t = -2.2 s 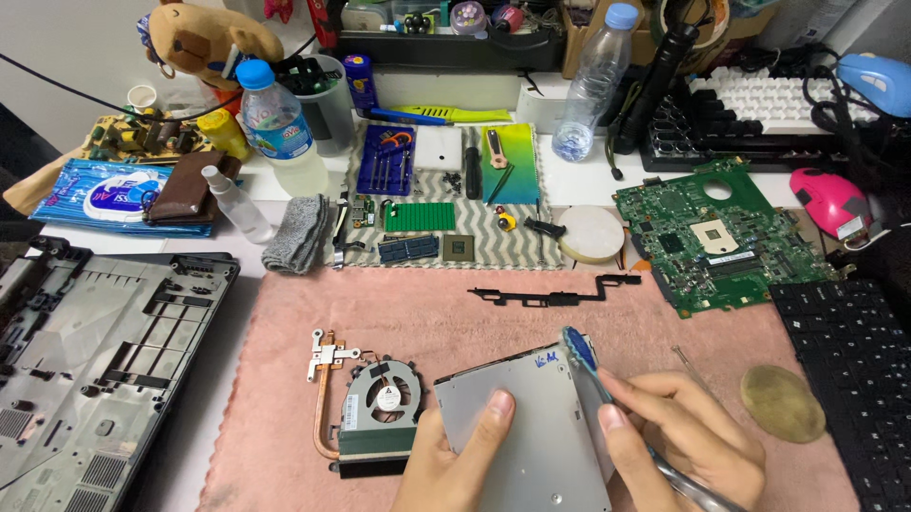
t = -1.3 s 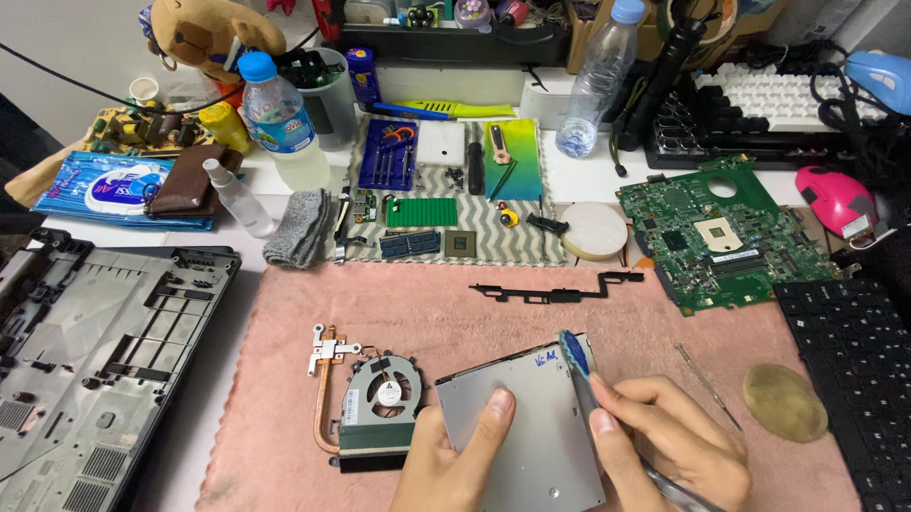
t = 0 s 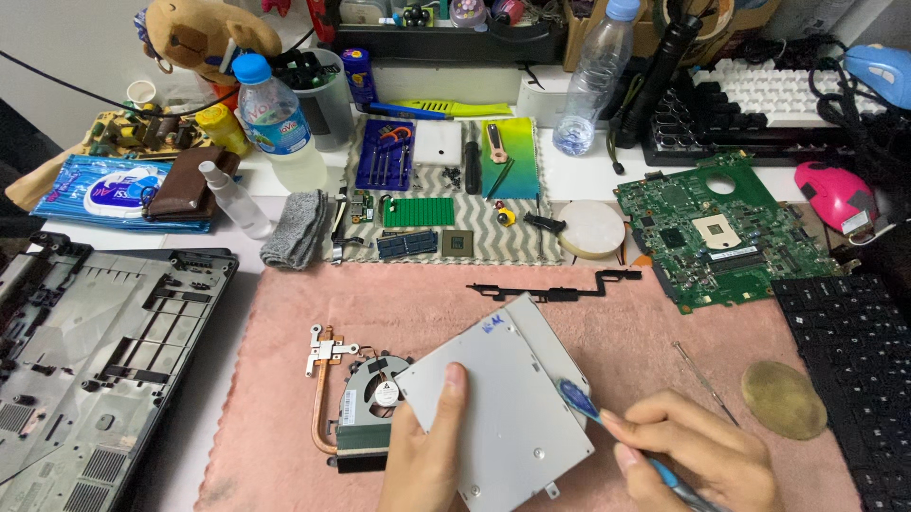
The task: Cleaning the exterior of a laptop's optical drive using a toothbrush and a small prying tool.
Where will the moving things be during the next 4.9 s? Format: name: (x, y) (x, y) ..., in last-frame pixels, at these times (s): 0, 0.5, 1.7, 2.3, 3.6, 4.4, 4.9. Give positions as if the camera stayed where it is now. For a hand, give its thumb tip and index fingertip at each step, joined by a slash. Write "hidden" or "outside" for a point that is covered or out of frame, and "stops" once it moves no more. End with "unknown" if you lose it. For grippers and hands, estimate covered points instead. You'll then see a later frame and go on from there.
silver laptop optical drive: (498, 408) (506, 419) (547, 441) (523, 423) (560, 449) (553, 419) (553, 419)
blue and gray toothbrush: (651, 461) (705, 458) (743, 433) (736, 486) (716, 434) (709, 454) (709, 453)
left hand: (453, 373)/(483, 382) (465, 378)/(492, 377) (504, 396)/(512, 379) (479, 379)/(484, 377) (554, 446)/(546, 419) (538, 444)/(534, 412) (533, 442)/(537, 413)
right hand: (620, 442)/(606, 440) (661, 441)/(638, 427) (701, 418)/(692, 380) (697, 495)/(678, 458) (660, 429)/(647, 423) (681, 437)/(680, 362) (658, 416)/(661, 376)

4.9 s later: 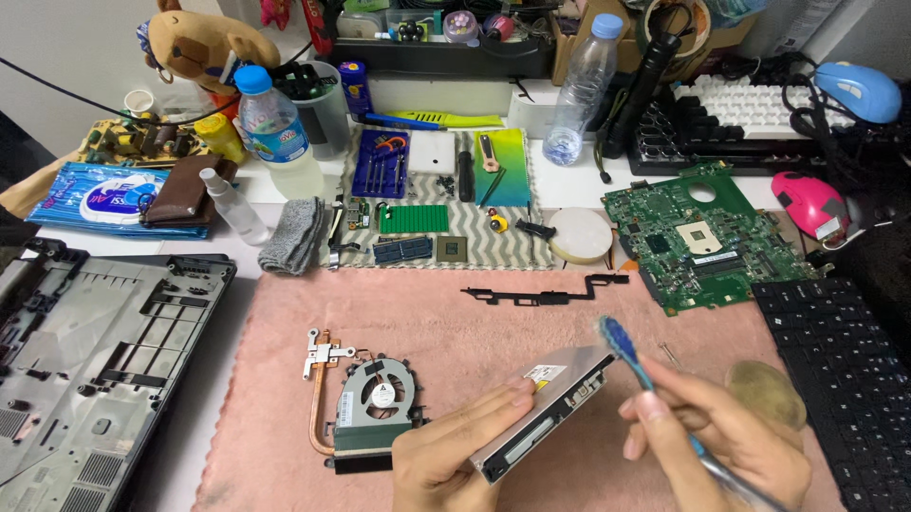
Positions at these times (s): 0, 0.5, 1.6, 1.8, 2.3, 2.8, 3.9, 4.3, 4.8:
blue and gray toothbrush: (689, 438) (679, 443) (683, 427) (683, 427) (668, 430) (657, 422) (692, 435) (694, 435) (662, 452)
right hand: (642, 405)/(643, 367) (632, 407)/(626, 374) (636, 393)/(630, 387) (637, 395)/(626, 391) (629, 397)/(611, 384) (618, 395)/(599, 380) (638, 403)/(625, 382) (638, 409)/(625, 396) (624, 431)/(602, 414)

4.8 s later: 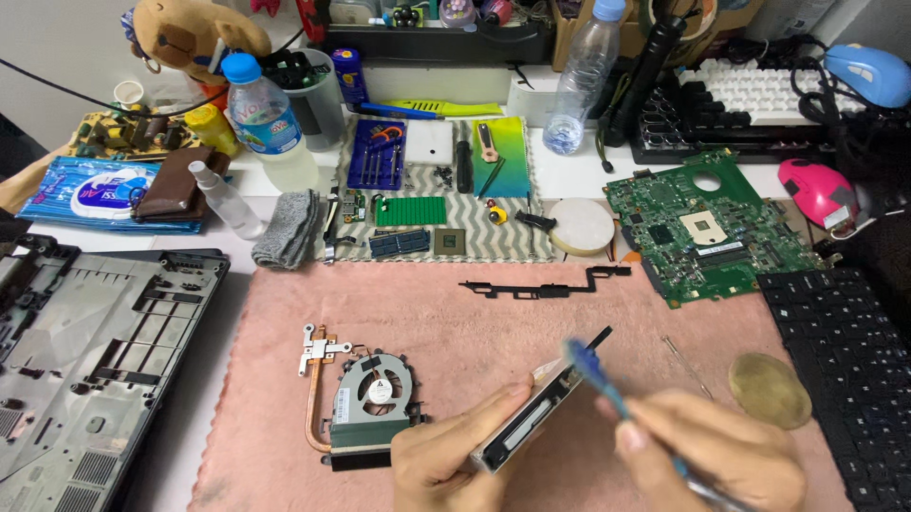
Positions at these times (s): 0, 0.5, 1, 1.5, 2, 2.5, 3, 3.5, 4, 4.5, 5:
silver laptop optical drive: (538, 405) (544, 401) (556, 414) (580, 468) (573, 481) (548, 438) (537, 432) stops
blue and gray toothbrush: (662, 448) (602, 486) (634, 457) (744, 460) (729, 471) (746, 465) (648, 426) (574, 413) (590, 389) (617, 424) (699, 439)
left hand: (531, 431)/(519, 395) (512, 445)/(524, 396) (529, 470)/(538, 410) outside (550, 510)/(535, 483) outside/(507, 395) outside/(465, 354) (491, 508)/(451, 343) outside/(455, 346) outside/(462, 350) (501, 466)/(501, 400)
right hand: (622, 427)/(601, 410) (587, 475)/(560, 495) (702, 494)/(662, 493) (737, 475)/(703, 416) (686, 455)/(683, 420) (711, 454)/(708, 421) (610, 426)/(597, 407) (525, 416)/(514, 416) (542, 400)/(524, 395) (577, 436)/(552, 431) (660, 441)/(626, 427)

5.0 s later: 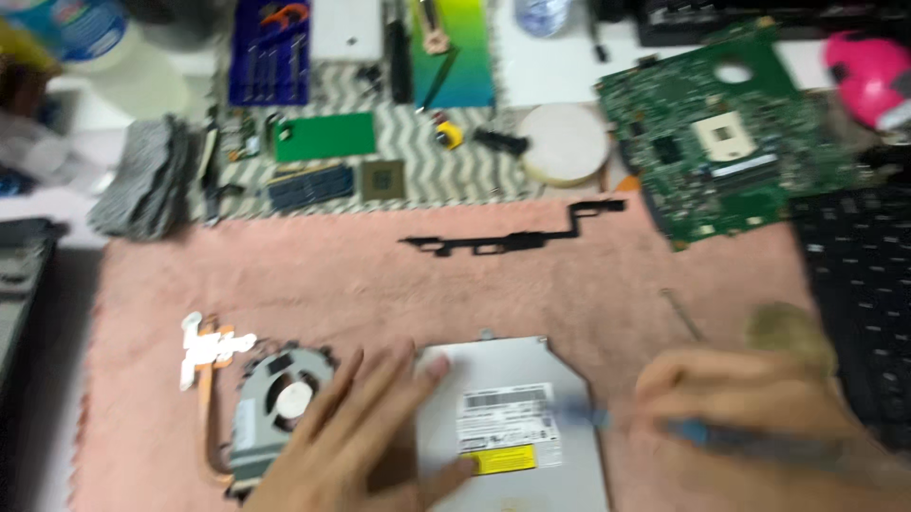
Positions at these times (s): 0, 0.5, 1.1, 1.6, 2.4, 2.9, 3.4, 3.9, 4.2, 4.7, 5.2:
blue and gray toothbrush: (705, 434) (754, 447) (661, 425) (646, 387) stops
thin metal prying tool: (685, 319) (685, 319) (685, 319) (685, 319) (643, 473) outside (542, 511) stops
left hand: (458, 478)/(453, 403) (484, 511)/(470, 455) (498, 492)/(472, 437) unknown
right hand: (655, 440)/(612, 420) (692, 428)/(670, 395) (649, 408)/(609, 357) (810, 324)/(777, 291) outside/(684, 462) outside (573, 505)/outside outside stops

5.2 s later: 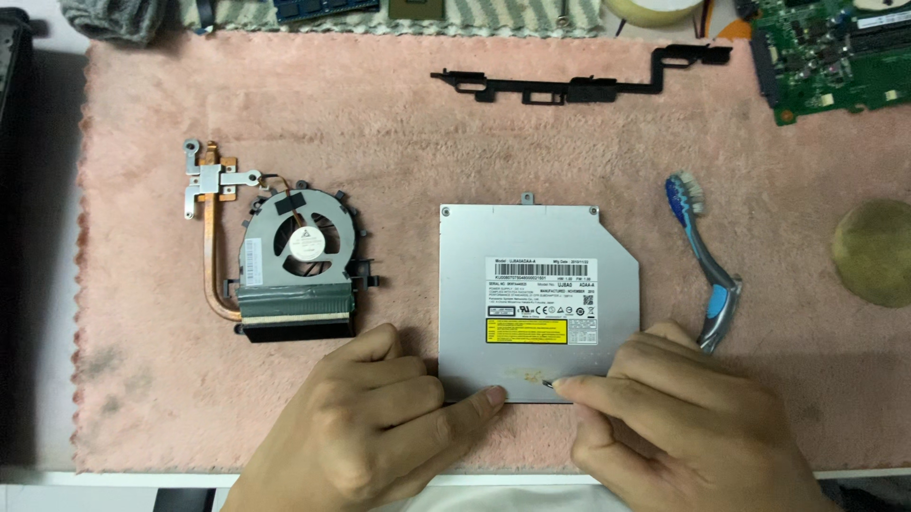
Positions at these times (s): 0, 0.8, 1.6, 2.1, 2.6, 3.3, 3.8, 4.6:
thin metal prying tool: (575, 393) (610, 426) (612, 410) (595, 395) (588, 396) (621, 416) (611, 405) (605, 401)
left hand: (491, 412)/(480, 415) (490, 435)/(494, 415) (492, 434)/(495, 414) (489, 418)/(489, 409) (486, 413)/(482, 412) (482, 421)/(468, 423) (480, 418)/(478, 415) (480, 412)/(482, 411)
right hand: (599, 389)/(565, 395) (577, 401)/(556, 395) (576, 391)/(561, 395) (586, 388)/(559, 385) (579, 389)/(552, 386) (612, 409)/(582, 400) (597, 399)/(576, 399) (594, 393)/(573, 395)

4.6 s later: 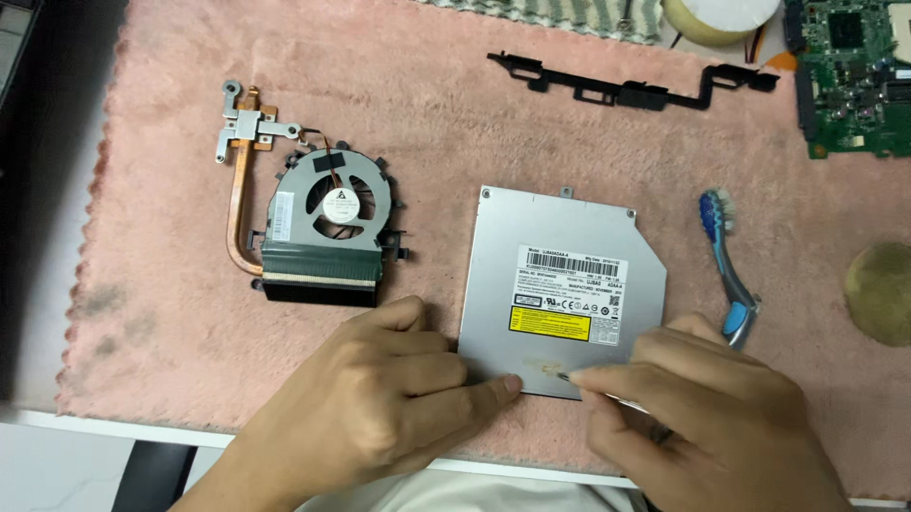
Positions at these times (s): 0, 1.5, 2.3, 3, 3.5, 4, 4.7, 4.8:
thin metal prying tool: (623, 402) (612, 412) (608, 411) (605, 410) (599, 409) (578, 395) (585, 391) (585, 390)
left hand: (505, 397)/(507, 396) (505, 396)/(508, 394) (505, 394)/(500, 394) (505, 394)/(496, 398) (507, 393)/(488, 401) (502, 392)/(500, 395) (505, 392)/(502, 393) (509, 391)/(495, 398)
right hand: (608, 394)/(588, 394) (594, 386)/(571, 381) (585, 382)/(564, 380) (578, 385)/(561, 381) (580, 382)/(559, 377) (581, 379)/(557, 377) (596, 378)/(567, 379) (600, 378)/(568, 376)

